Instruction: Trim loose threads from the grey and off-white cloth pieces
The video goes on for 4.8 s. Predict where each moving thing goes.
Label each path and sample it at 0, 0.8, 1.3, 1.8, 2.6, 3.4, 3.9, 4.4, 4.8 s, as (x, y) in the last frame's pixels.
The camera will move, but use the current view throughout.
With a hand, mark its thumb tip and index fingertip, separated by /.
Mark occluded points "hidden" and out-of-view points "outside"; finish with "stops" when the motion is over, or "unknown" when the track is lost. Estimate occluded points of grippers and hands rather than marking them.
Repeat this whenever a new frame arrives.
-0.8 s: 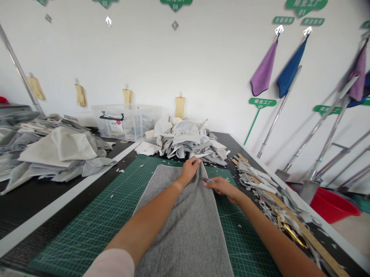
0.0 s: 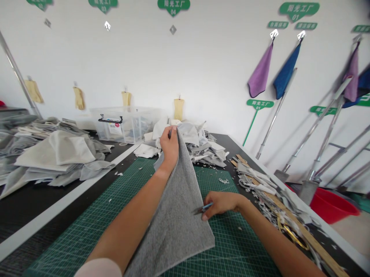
grey cloth piece: (176, 212) (164, 180) (176, 161) (183, 175) (175, 208) stops
blue thread snips: (203, 209) (214, 178) (272, 142) (316, 138) (216, 179) (220, 176) stops
left hand: (174, 129)/(178, 129) (149, 97)/(155, 98) (123, 92)/(128, 92) (93, 114)/(101, 119) (148, 163)/(149, 162) (210, 176)/(210, 173) stops
right hand: (206, 222)/(212, 216) (210, 183)/(212, 186) (256, 144)/(255, 144) (288, 142)/(304, 153) (213, 180)/(213, 180) (216, 176)/(215, 176) stops

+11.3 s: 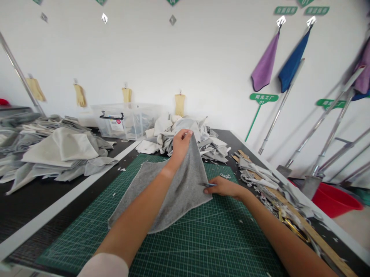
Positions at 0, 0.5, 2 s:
grey cloth piece: (175, 189) (176, 168) (202, 206)
blue thread snips: (209, 185) (217, 171) (244, 146)
left hand: (192, 132)/(193, 134) (179, 112)/(180, 114) (223, 150)/(221, 153)
right hand: (206, 192)/(208, 195) (213, 175)/(214, 180) (230, 145)/(222, 148)

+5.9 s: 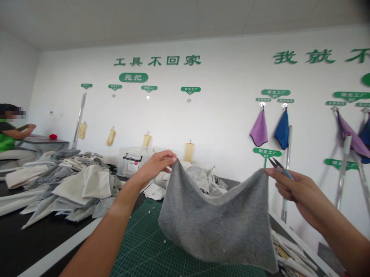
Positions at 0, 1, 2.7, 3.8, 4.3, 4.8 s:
grey cloth piece: (217, 223) (195, 228) (95, 191) stops
off-white cloth piece: (155, 192) (155, 192) (155, 192) (154, 190) (154, 189) (160, 174)
blue thread snips: (281, 168) (224, 204) (238, 192) hidden (233, 197) (224, 200)
left hand: (178, 159)/(179, 162) (209, 188)/(211, 189) (128, 203)/(129, 200) (151, 198)/(153, 191) (153, 193)/(153, 192) (160, 166)/(159, 166)
right hand: (268, 169)/(274, 180) (211, 206)/(224, 217) (233, 196)/(232, 201) unknown

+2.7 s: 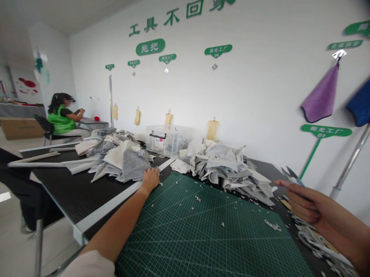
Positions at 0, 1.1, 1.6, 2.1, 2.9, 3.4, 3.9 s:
off-white cloth piece: (180, 165) (180, 165) (181, 164) (189, 151) (257, 231) (238, 192) (218, 213)
blue thread snips: (293, 178) hidden (282, 182) (269, 184) (268, 215) (271, 229) (274, 203)
left hand: (159, 174)/(159, 171) (178, 172)/(179, 165) (179, 167)/(179, 167) (186, 143)/(185, 143) (257, 213)/(252, 213) (220, 169)/(220, 169) (231, 169)/(231, 169)

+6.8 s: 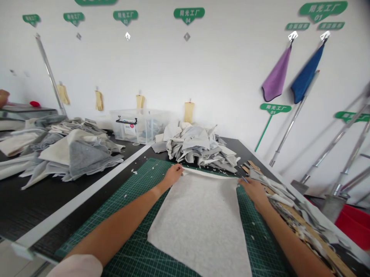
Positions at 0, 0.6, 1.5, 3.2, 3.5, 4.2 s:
off-white cloth piece: (202, 219) (194, 217) (195, 220) (193, 223) (195, 227) (198, 233)
blue thread snips: (246, 179) (196, 173) (194, 177) (198, 172) hidden hidden
left hand: (183, 169)/(184, 170) (186, 172)/(188, 172) (190, 173)/(187, 175) (191, 172)/(191, 175) (196, 173)/(196, 175) (197, 176)/(197, 178)
right hand: (240, 177)/(240, 181) (194, 172)/(195, 172) (193, 176)/(191, 177) (196, 171)/(198, 180) unknown

